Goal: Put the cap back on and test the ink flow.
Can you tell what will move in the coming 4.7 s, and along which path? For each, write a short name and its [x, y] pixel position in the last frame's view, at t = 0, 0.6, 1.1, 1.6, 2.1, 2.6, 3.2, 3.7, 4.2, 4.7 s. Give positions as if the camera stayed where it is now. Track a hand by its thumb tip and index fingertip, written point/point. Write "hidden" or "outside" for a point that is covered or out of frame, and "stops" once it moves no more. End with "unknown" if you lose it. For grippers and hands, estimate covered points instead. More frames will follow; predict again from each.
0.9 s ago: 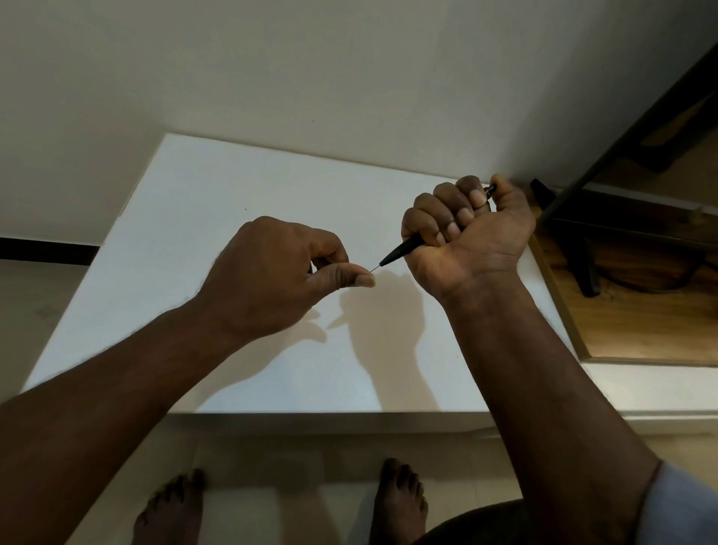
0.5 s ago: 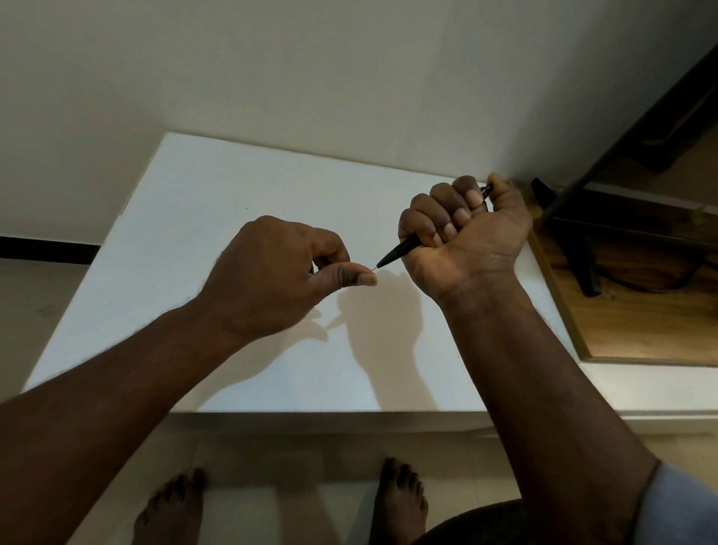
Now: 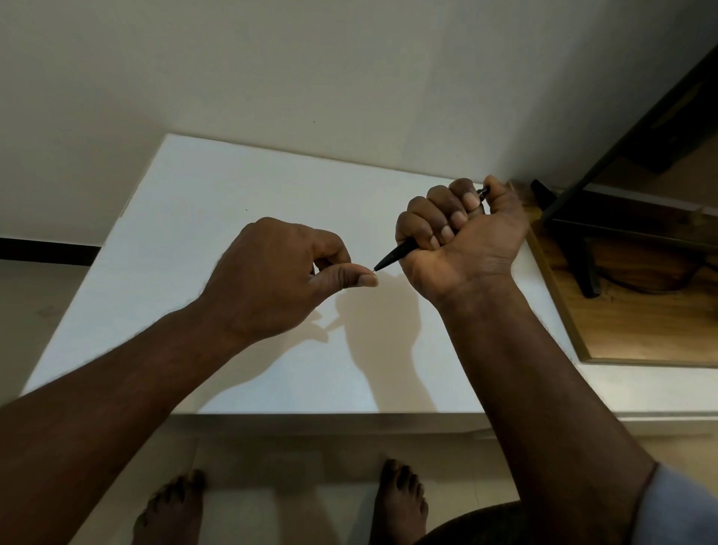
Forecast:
black pen: [432, 229] [428, 231] [423, 235] [415, 224] [413, 219] [415, 227] [413, 229] [407, 225] [401, 273] [383, 281]
left hand: [377, 265]/[346, 273] [377, 267]/[346, 273] [375, 270]/[332, 274] [374, 260]/[337, 272] [366, 254]/[331, 266] [366, 267]/[370, 268] [367, 273]/[355, 279] [369, 260]/[342, 269] [273, 250]/[263, 240] [292, 264]/[264, 267]
right hand: [475, 181]/[467, 208] [471, 183]/[463, 212] [466, 186]/[455, 215] [467, 178]/[428, 192] [467, 175]/[428, 181] [464, 179]/[429, 189] [470, 179]/[425, 189] [438, 180]/[402, 191] [373, 247]/[377, 259] [366, 264]/[373, 259]

